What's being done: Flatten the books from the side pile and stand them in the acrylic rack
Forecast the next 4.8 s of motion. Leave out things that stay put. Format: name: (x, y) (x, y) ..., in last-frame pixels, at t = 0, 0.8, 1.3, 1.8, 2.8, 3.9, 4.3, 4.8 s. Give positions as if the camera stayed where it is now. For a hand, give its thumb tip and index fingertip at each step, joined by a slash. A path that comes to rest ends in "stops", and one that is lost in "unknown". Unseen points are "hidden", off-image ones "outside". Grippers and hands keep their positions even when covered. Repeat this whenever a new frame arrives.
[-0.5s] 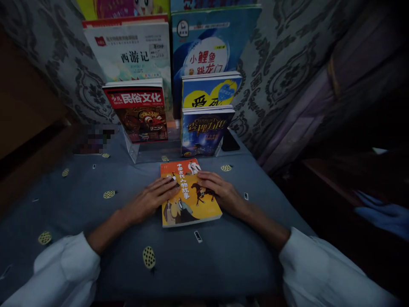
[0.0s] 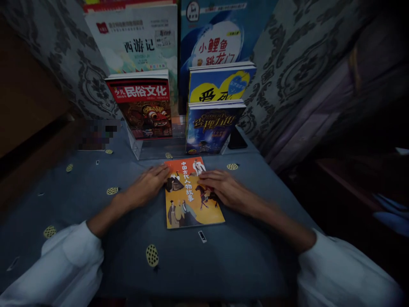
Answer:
left hand: (163, 180)/(172, 172) (169, 174)/(173, 166) (169, 174)/(173, 165) (172, 173)/(177, 164) (197, 173)/(200, 162) (203, 174)/(209, 169) (204, 179)/(210, 174) (206, 183)/(213, 179)
right hand: (207, 186)/(193, 183) (171, 180)/(169, 164) (172, 180)/(171, 163) (175, 180)/(174, 163) (206, 161)/(198, 151) (215, 179)/(203, 172) (217, 176)/(205, 173) (220, 176)/(208, 176)

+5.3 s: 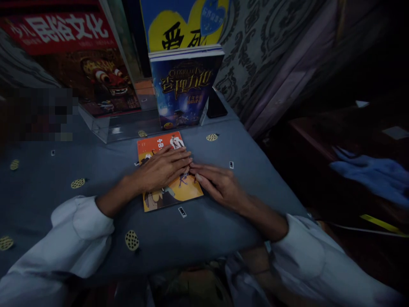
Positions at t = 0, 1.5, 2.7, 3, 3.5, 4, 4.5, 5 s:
left hand: (185, 169)/(194, 163) (191, 191)/(202, 181) (186, 213)/(198, 199) (181, 219)/(190, 202) (166, 226)/(176, 205) (140, 235)/(155, 211) (148, 221)/(154, 200) (153, 166)/(154, 155)
right hand: (196, 177)/(185, 173) (203, 208)/(190, 190) (208, 214)/(195, 207) (207, 214)/(195, 208) (195, 216)/(186, 215) (191, 217)/(179, 214) (170, 222)/(155, 202) (166, 166)/(158, 153)

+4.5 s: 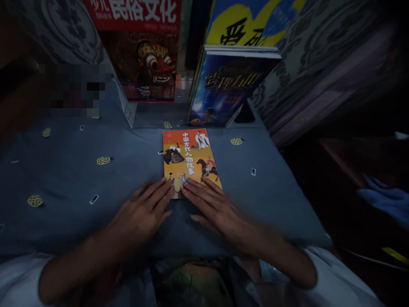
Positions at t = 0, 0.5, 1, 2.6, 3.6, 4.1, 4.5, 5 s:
orange and yellow illustrated storybook: (190, 162) (191, 164) (191, 164) (204, 157) (209, 151) (200, 144) (165, 66) (150, 70)
left hand: (170, 208)/(176, 190) (177, 158)/(179, 147) (172, 150)/(173, 138) (153, 139)/(169, 145) (178, 153)/(188, 144) (173, 148)/(184, 134) (135, 67)/(133, 50) (129, 70)/(121, 49)
right hand: (189, 214)/(179, 192) (190, 160)/(183, 146) (199, 154)/(197, 138) (218, 166)/(214, 162) (223, 162)/(227, 174) (216, 154)/(216, 159) (183, 74)/(185, 73) (165, 78)/(163, 67)

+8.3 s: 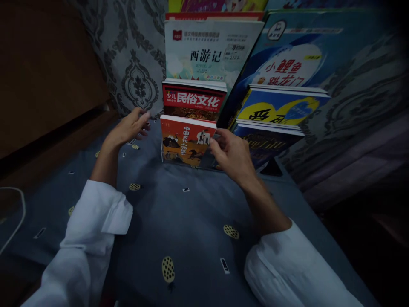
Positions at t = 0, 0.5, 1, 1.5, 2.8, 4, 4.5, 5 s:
glossy black book with orange stripe: (128, 133) (125, 134) (127, 132) (126, 143) (124, 182) (211, 216) (214, 217) (220, 217)
left hand: (149, 114)/(149, 117) (131, 144)/(128, 142) (133, 143)/(130, 143) (125, 144)/(124, 145) (125, 172)/(127, 163) (159, 177)/(156, 164) (200, 207)/(212, 192) (206, 209)/(211, 196)
right hand: (209, 140)/(205, 131) (215, 136)/(212, 131) (223, 132)/(218, 130) (231, 129)/(226, 128) (211, 144)/(203, 146) (214, 204)/(208, 191) (207, 215)/(201, 196) (245, 204)/(232, 192)

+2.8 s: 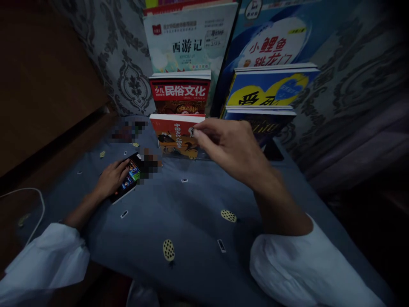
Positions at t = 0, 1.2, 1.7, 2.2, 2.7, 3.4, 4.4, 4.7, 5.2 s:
glossy black book with orange stripe: (127, 177) (207, 202) (208, 203) (213, 202) (215, 201) (214, 200) (209, 199) (210, 206) (212, 207)
left hand: (127, 168)/(129, 160) (159, 171)/(156, 159) (198, 195)/(209, 180) (204, 196)/(209, 184) (231, 196)/(240, 187) (244, 241)/(258, 236) (213, 189)/(212, 176) (208, 190)/(203, 183) (206, 188)/(204, 176)
right hand: (196, 132)/(191, 135) (212, 191)/(206, 180) (205, 202)/(199, 185) (241, 189)/(229, 179) (252, 179)/(237, 174) (245, 185)/(232, 181) (242, 190)/(246, 206) (247, 186)/(238, 192) (235, 193)/(225, 186)

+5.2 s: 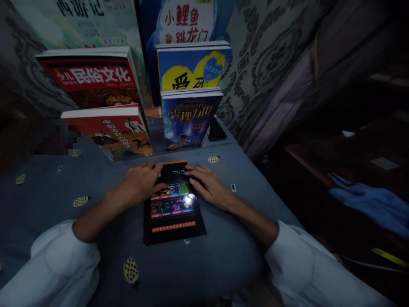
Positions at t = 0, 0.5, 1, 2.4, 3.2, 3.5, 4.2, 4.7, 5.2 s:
left hand: (165, 183)/(161, 171) (165, 185)/(170, 173) (167, 187)/(168, 171) (183, 176)/(189, 168) (183, 176)/(190, 171) (183, 178)/(191, 173) (184, 188)/(192, 176) (162, 182)/(166, 170) (165, 183)/(171, 172)
right hand: (190, 181)/(181, 176) (178, 181)/(165, 170) (178, 176)/(171, 164) (191, 156)/(182, 151) (189, 156)/(181, 152) (189, 158)/(180, 154) (184, 166)/(174, 162) (181, 171)/(173, 166) (187, 168)/(174, 165)

